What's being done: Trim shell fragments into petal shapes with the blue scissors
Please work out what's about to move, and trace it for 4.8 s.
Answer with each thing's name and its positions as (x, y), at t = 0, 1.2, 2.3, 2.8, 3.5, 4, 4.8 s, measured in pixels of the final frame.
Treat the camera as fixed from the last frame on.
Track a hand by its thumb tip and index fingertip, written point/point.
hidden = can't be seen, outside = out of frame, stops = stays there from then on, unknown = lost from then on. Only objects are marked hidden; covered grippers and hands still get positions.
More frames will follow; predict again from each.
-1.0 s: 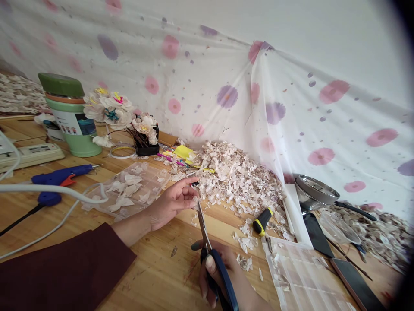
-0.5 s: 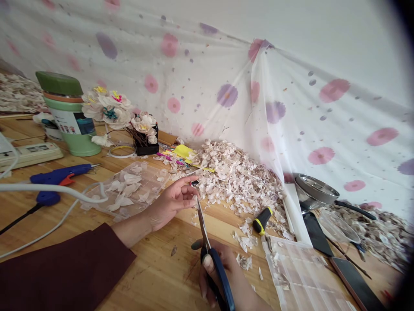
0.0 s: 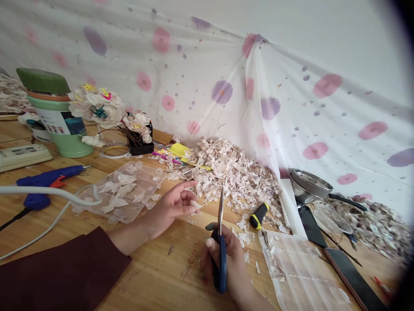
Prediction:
blue-handled scissors: (219, 236) (228, 229) (206, 242) (207, 240) (208, 238) (208, 238) (233, 230)
small white shell fragment: (195, 206) (205, 229) (198, 208) (199, 209) (198, 209) (198, 208) (206, 238)
left hand: (199, 208)/(199, 185) (208, 227)/(209, 207) (199, 206)/(193, 184) (201, 210)/(195, 187) (200, 210)/(195, 187) (200, 208)/(195, 186) (209, 236)/(212, 209)
right hand: (207, 235)/(206, 231) (213, 228)/(218, 223) (191, 260)/(204, 253) (193, 252)/(200, 243) (197, 247)/(201, 247) (199, 244)/(202, 245) (213, 230)/(224, 222)

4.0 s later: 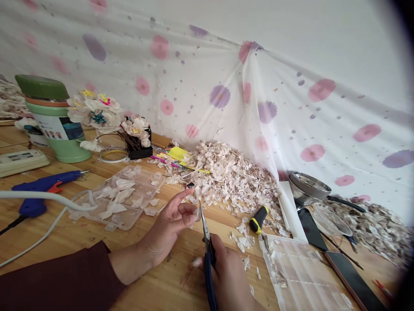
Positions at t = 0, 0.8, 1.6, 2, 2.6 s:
blue-handled scissors: (208, 244) (233, 235) (233, 233) (231, 233) (229, 235)
small white shell fragment: (197, 213) (205, 243) (208, 237) (208, 240) hidden
left hand: (199, 213)/(194, 190) (208, 242)/(211, 213) (207, 242)/(210, 213) (209, 247)/(211, 216) (140, 178)/(151, 162)
right hand: (198, 250)/(201, 251) (212, 235)/(224, 227) (216, 230)/(223, 226) (215, 228)/(222, 225) (211, 232)/(218, 229)

